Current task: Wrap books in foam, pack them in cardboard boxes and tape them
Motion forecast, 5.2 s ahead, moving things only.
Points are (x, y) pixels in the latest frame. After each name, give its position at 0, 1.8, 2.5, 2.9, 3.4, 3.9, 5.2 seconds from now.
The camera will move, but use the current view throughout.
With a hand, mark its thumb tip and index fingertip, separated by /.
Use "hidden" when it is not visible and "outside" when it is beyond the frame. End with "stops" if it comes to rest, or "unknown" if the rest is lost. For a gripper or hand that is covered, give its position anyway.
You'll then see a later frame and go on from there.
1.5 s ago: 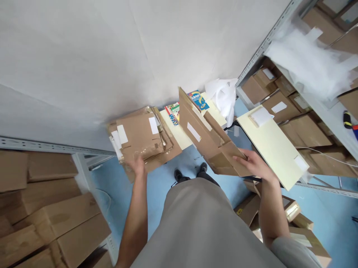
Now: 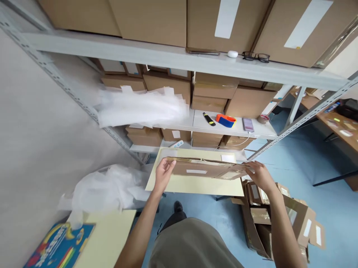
left hand: (175, 161)/(174, 160) (189, 148)/(187, 149) (184, 155)/(181, 154) (185, 165)/(186, 155) (190, 156)/(178, 139) (189, 150)/(189, 149) (189, 149)/(187, 151)

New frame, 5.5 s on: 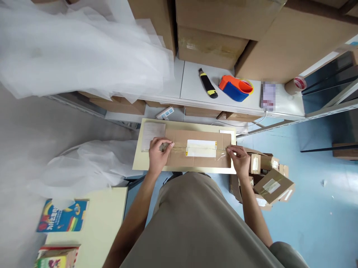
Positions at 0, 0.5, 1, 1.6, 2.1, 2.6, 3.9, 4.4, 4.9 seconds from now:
cardboard box with white labels: (198, 148) (197, 149) (189, 149) stops
orange and blue tape dispenser: (235, 88) (235, 88) (236, 87) (239, 99) (227, 140) (158, 153) (167, 157) (168, 153) (162, 152)
left hand: (173, 142)/(171, 144) (177, 136)/(177, 136) (250, 117)/(245, 116) (234, 139)/(232, 137) (208, 160)/(210, 160) (139, 176)/(127, 152) (135, 143)/(147, 148) (156, 145)/(165, 150) (162, 148)/(161, 141)
right hand: (228, 149)/(227, 149) (238, 147)/(234, 144) (232, 97)/(237, 88) (238, 110)/(237, 105) (217, 161)/(214, 143) (169, 167)/(177, 154) (153, 166)/(183, 163) (151, 159)/(185, 160) (146, 157)/(179, 159)

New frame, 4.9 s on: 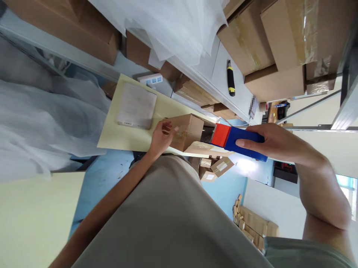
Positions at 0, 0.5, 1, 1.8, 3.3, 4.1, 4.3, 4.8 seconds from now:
cardboard box with white labels: (191, 135) (193, 137) (197, 136) (203, 138) (199, 138) (203, 137) stops
orange and blue tape dispenser: (237, 141) (234, 143) (239, 143) (217, 141) hidden (230, 146) (229, 144) (235, 139)
left hand: (181, 130)/(171, 121) (195, 138)/(206, 113) (191, 138)/(198, 118) (193, 128)/(186, 129) (181, 129)/(177, 126) (186, 127)/(182, 124) (188, 127)/(183, 125) (199, 119)/(189, 113)
right hand: (233, 143)/(247, 148) (231, 146)/(246, 149) (234, 144)/(249, 150) (218, 143)/(223, 145) unknown

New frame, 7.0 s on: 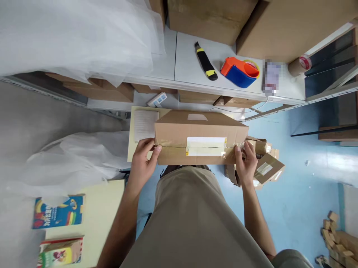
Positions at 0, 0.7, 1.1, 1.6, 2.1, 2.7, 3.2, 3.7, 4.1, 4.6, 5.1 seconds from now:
cardboard box with white labels: (200, 138) (189, 133) (188, 134) (192, 132) (191, 126) (199, 131) stops
book wrapped in white foam: (145, 125) (145, 125) (145, 125) (145, 125) (145, 125) (145, 125) (145, 125) (145, 127) (137, 128) (111, 135) (187, 121)
left hand: (160, 146)/(161, 141) (162, 156)/(164, 154) (164, 137)/(162, 127) (161, 145)/(162, 135) (166, 144)/(166, 143) (134, 137)/(132, 132) (135, 138)/(133, 135) (142, 135)/(138, 130) (128, 129)/(133, 132) (90, 138)/(100, 135) (161, 127)/(151, 116)
right hand: (236, 149)/(236, 141) (213, 156)/(212, 156) (214, 138)/(213, 138) (220, 146)/(220, 146) (220, 145)/(221, 148) (229, 130)/(228, 128) (125, 144)/(130, 135) (148, 131)/(150, 133) (141, 133)/(145, 131) (118, 154)/(129, 143) (202, 145)/(201, 136)

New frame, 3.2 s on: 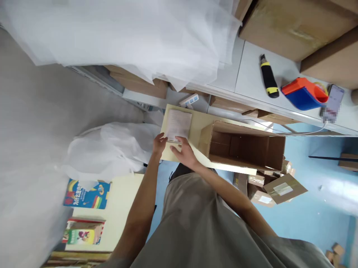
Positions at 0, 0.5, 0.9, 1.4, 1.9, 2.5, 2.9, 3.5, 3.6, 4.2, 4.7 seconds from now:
cardboard box with white labels: (243, 146) (243, 146) (243, 146) (243, 146) (243, 146) (243, 146) (243, 146) (243, 146) (243, 146) (232, 140) (229, 145)
book wrapped in white foam: (178, 126) (178, 126) (173, 127) (182, 144) (277, 149) (303, 165) (326, 201) (291, 164) (281, 144) (243, 146) (237, 150)
left hand: (168, 136)/(165, 133) (172, 133)/(169, 127) (166, 127)/(167, 130) (157, 141)/(158, 135) (253, 152)/(232, 134) (307, 183)/(288, 159) (298, 211)/(307, 207) (265, 170)/(268, 158) (259, 154)/(257, 142) (234, 146)/(235, 139) (227, 151)/(230, 145)
right hand: (169, 145)/(172, 136) (181, 132)/(181, 133) (176, 133)/(179, 131) (196, 168)/(196, 154) (280, 174)/(269, 160) (291, 171)/(277, 152) (326, 188)/(293, 173) (294, 165)/(280, 151) (288, 156)/(280, 140) (267, 155)/(271, 145) (258, 161)/(270, 145)

